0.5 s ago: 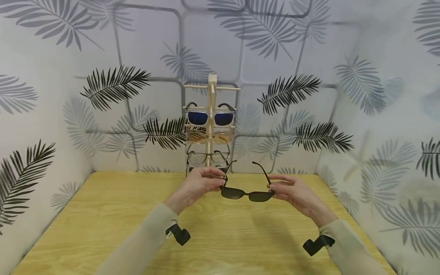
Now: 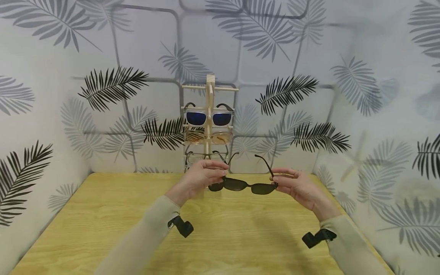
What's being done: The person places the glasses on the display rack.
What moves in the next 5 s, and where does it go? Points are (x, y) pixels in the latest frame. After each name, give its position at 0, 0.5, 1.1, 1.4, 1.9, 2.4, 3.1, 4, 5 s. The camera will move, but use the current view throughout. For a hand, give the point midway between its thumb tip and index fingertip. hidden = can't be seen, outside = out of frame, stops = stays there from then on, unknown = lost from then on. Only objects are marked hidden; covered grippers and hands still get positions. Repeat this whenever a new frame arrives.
black sunglasses: (250, 186) (253, 174) (254, 162) (254, 156) (253, 147) (245, 139) (234, 125) (215, 102) (211, 92)
left hand: (228, 167) (231, 157) (230, 143) (229, 139) (226, 132) (217, 122) (208, 109) (192, 89) (189, 82)
right hand: (270, 171) (275, 161) (277, 149) (278, 145) (277, 136) (270, 128) (262, 115) (246, 92) (237, 84)

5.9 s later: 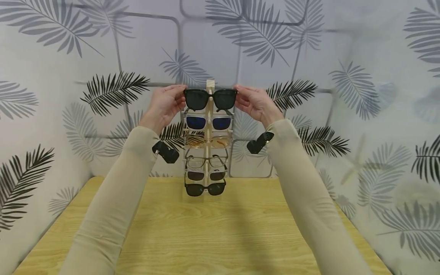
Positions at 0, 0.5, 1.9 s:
left hand: (190, 90) (189, 89) (183, 118)
right hand: (235, 91) (236, 92) (238, 122)

